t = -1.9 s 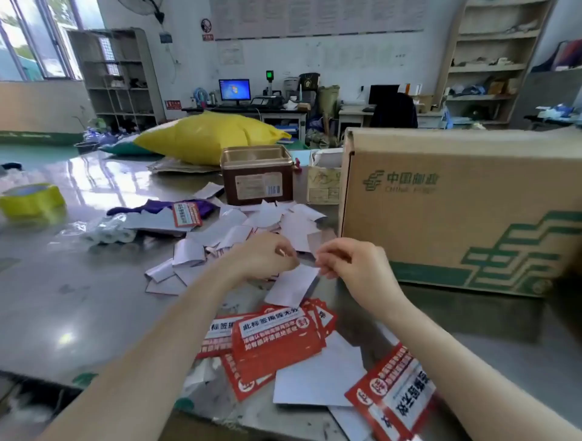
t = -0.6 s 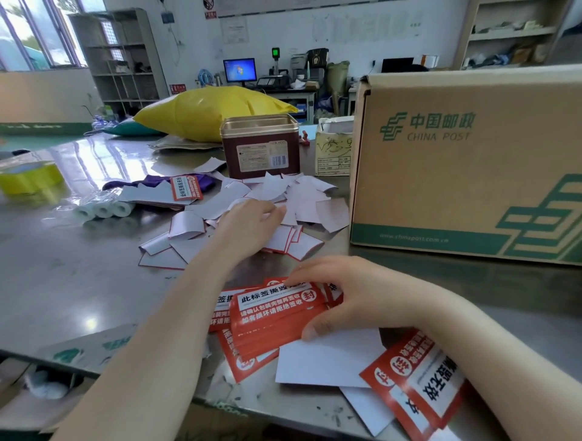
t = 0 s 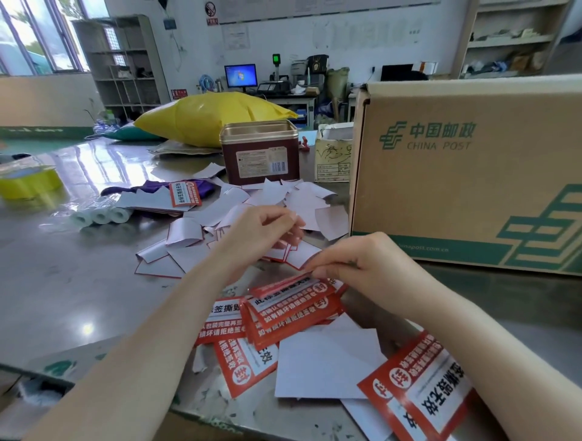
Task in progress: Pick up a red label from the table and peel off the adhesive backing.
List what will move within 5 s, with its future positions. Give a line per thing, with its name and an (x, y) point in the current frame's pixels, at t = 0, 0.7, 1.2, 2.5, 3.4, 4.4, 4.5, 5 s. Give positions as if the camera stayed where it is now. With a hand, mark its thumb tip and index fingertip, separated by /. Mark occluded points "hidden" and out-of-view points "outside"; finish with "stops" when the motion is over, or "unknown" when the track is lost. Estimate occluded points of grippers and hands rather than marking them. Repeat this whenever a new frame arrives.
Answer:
red seal label: (284, 289) (326, 210) (330, 222) (319, 236) (323, 236) stops
left hand: (295, 212)/(307, 223) (279, 196)/(297, 237) (297, 219)/(307, 231) (317, 231)/(332, 236) (318, 226)/(334, 231) (324, 236)/(340, 236) (324, 235)/(342, 236) (317, 220)/(331, 241)
right hand: (313, 269)/(299, 267) (361, 212)/(348, 202) (363, 213)/(359, 215) (323, 240)/(313, 225) (326, 233)/(316, 219) (324, 232)/(317, 229) (329, 229)/(318, 230) (341, 218)/(328, 226)

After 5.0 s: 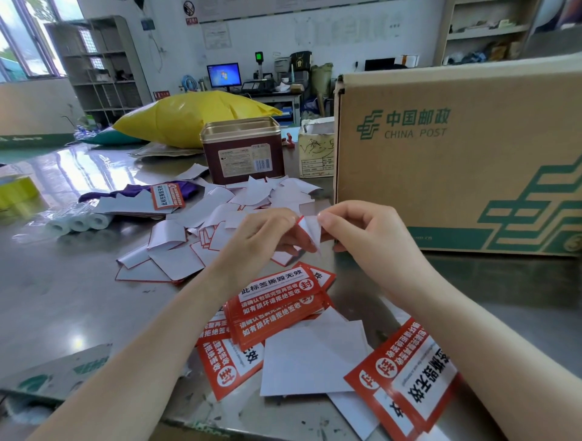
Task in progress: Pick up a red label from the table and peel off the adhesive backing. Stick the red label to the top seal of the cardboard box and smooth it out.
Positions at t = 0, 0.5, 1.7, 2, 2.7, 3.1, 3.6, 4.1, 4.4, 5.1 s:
red seal label: (307, 234) (313, 225) (305, 229) (310, 219) (309, 237) (309, 226) (310, 210) (321, 172) (346, 29) (361, 65)
white label backing paper: (300, 233) (298, 222) (278, 226) (266, 227) stops
left hand: (299, 214)/(314, 235) (294, 220)/(303, 231) (263, 223)/(281, 221) (235, 219)/(246, 211) (294, 212)/(294, 211) (279, 200)/(280, 203) (267, 189)/(277, 201) (285, 159)/(287, 170) (298, 36)/(303, 54) (327, 51)/(325, 77)
right hand: (322, 211)/(310, 219) (325, 205)/(315, 212) (324, 208)/(311, 191) (330, 205)/(319, 183) (317, 223)/(304, 201) (332, 199)/(341, 183) (349, 192)/(348, 193) (357, 148)/(364, 152) outside (400, 36)/(401, 55)

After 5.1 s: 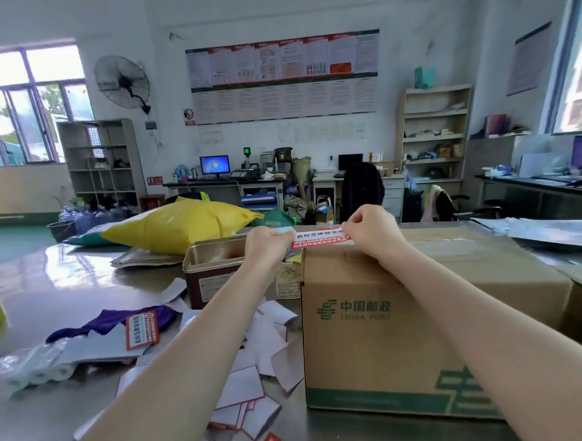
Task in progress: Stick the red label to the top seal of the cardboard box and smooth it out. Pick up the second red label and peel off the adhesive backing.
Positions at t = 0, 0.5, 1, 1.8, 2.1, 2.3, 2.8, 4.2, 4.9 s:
red seal label: (320, 237) (315, 243) (320, 248) (331, 251) (328, 252) (325, 253) (319, 256) hidden hidden
left hand: (292, 226)/(292, 243) (289, 238)/(288, 254) (296, 250)/(296, 268) (330, 244)/(327, 238) (360, 248)/(353, 249) (361, 259)/(373, 255) (325, 287)/(326, 262) (246, 398)/(264, 399) (260, 418)/(272, 404)
right hand: (347, 221)/(351, 231) (343, 229)/(343, 240) (342, 233)/(343, 243) (363, 235)/(359, 243) (374, 228)/(364, 233) (372, 224)/(364, 236) (343, 243)/(336, 247) outside outside/(276, 419)

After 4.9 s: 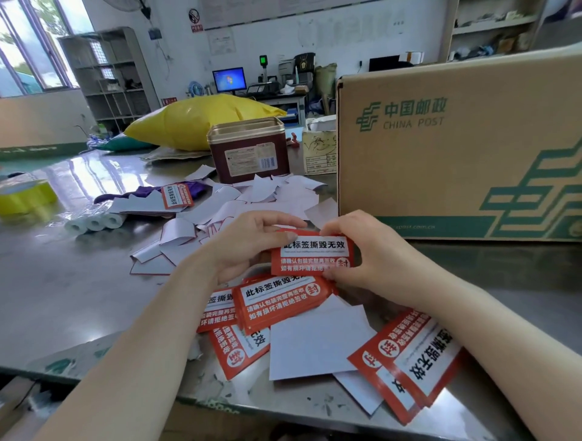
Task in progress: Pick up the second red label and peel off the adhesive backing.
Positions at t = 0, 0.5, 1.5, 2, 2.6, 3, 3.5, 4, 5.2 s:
red seal label: (312, 254) (321, 240) (328, 245) (320, 244) (332, 250) (347, 230) (338, 225) (298, 183) (319, 243)
red seal label: (311, 257) (317, 243) (326, 250) (325, 272) (307, 267) (311, 271) stops
left hand: (296, 235)/(306, 227) (292, 213)/(306, 217) (297, 228)/(311, 226) (318, 251)/(325, 222) (314, 239)/(318, 236) (305, 224)/(316, 232) (307, 222)/(311, 227) (270, 198)/(275, 205) (320, 233)/(329, 237)
right hand: (315, 267)/(312, 229) (356, 218)/(353, 212) (362, 213)/(361, 211) (351, 232)/(352, 227) (352, 226)/(352, 217) (372, 199)/(369, 195) (369, 203)/(368, 188) (357, 198)/(345, 188) (332, 236)/(318, 225)

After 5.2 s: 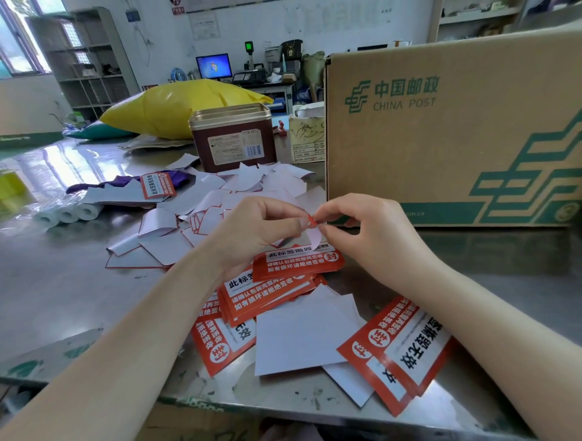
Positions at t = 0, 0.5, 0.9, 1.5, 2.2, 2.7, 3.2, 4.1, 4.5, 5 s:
red seal label: (307, 231) (310, 230) (312, 231) (314, 217) (322, 223) (320, 209) (324, 196) (319, 219) (319, 219) (319, 194)
white label backing paper: hidden hidden hidden (301, 209) (294, 219) (282, 216) (267, 217) (282, 233) stops
left hand: (309, 221)/(318, 224) (311, 216)/(321, 221) (310, 218)/(321, 222) (297, 203)/(299, 206) (292, 213)/(299, 218) (273, 197)/(282, 211) (249, 195)/(255, 206) (284, 197)/(278, 193) (301, 193)/(294, 198) (303, 184)/(301, 190)
right hand: (320, 223)/(306, 212) (320, 220)/(308, 213) (318, 213)/(311, 213) (322, 202)/(314, 206) (338, 179)/(326, 200) (345, 172)/(325, 185) (348, 164)/(334, 182) (330, 189)/(320, 192) (329, 188)/(318, 189) (368, 167)/(355, 166)

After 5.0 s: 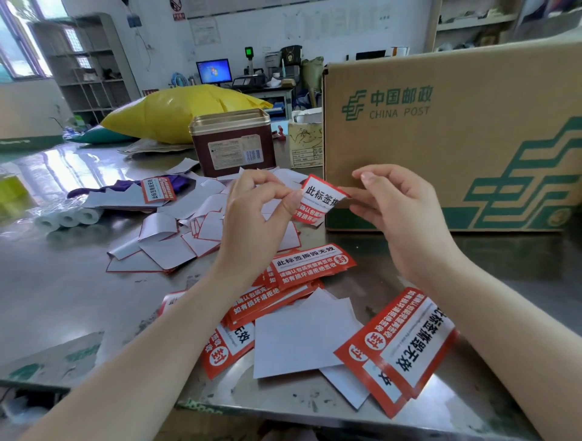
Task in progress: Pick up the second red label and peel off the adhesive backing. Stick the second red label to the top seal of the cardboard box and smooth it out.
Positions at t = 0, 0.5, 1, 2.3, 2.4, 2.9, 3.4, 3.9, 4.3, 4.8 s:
red seal label: (317, 200) (326, 183) (333, 176) (405, 36) (403, 40) (402, 49) (404, 50) (407, 52) (416, 49) hidden
left hand: (302, 190)/(300, 196) (261, 164)/(304, 198) (303, 172)/(308, 176) (347, 46)/(360, 44) (345, 45)/(363, 44) (350, 48)/(367, 45) (381, 41)/(383, 69) (431, 43)/(383, 63) (440, 44)/(389, 56) (484, 46)/(454, 51)
right hand: (365, 174)/(352, 172) (379, 146)/(354, 172) (369, 163)/(359, 164) (444, 21)/(459, 28) (442, 21)/(451, 36) (439, 31)/(448, 43) (436, 37)/(446, 46) (441, 32)/(451, 42) (481, 10)/(464, 41) (500, 7)/(479, 35)

